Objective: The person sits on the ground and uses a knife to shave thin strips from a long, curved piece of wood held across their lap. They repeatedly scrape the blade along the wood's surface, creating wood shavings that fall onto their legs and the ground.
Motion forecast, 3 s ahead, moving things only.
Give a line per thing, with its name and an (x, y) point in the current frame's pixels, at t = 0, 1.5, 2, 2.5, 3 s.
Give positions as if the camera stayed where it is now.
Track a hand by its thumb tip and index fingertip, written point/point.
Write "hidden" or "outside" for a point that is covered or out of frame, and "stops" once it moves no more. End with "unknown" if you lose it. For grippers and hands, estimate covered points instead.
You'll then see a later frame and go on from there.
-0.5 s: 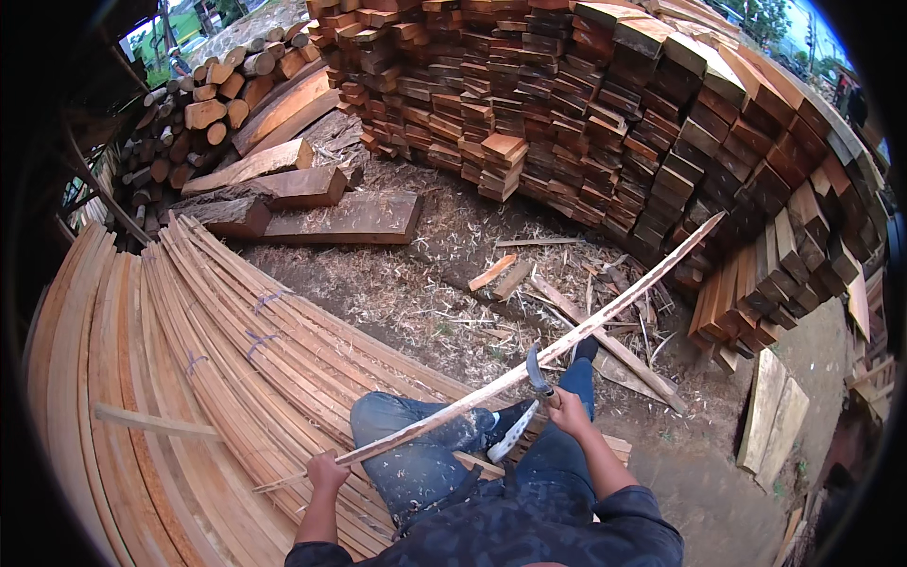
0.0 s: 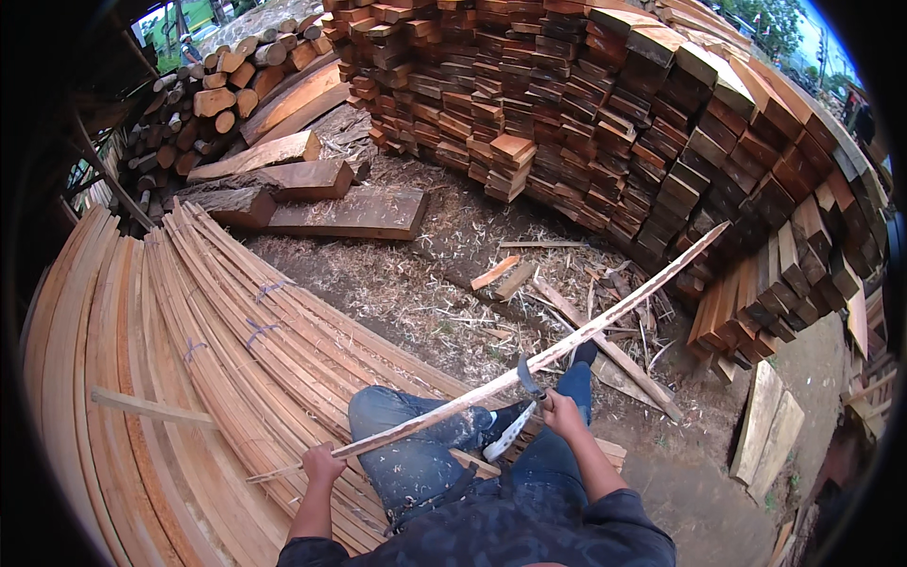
curved-blade knife: (531, 384) (519, 410) (523, 382) (534, 379) (590, 371)
right hand: (549, 399)/(552, 394) (540, 411)/(541, 407) (552, 393)/(556, 393) (559, 399)/(561, 386) (581, 385)/(586, 382)

